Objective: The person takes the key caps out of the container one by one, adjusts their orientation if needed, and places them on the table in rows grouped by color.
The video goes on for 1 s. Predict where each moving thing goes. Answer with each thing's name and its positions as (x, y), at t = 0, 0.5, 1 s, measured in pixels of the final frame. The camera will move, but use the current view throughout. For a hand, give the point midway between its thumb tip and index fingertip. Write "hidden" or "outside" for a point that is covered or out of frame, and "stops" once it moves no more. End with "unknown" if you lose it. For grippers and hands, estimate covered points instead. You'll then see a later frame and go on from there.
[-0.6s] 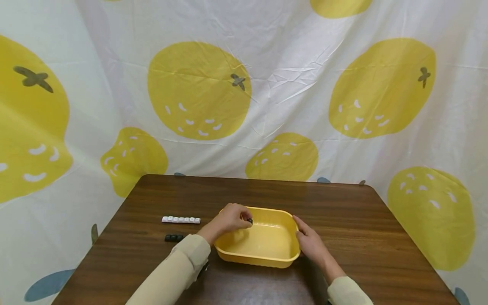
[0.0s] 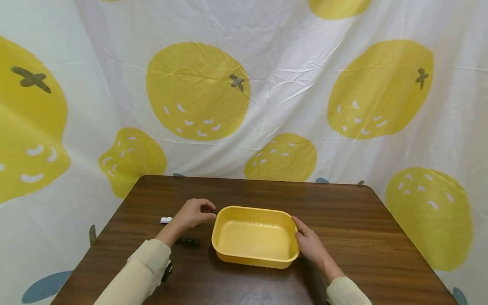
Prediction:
black key cap: (214, 212) (172, 215) (157, 233)
left hand: (220, 210) (181, 213) (166, 230)

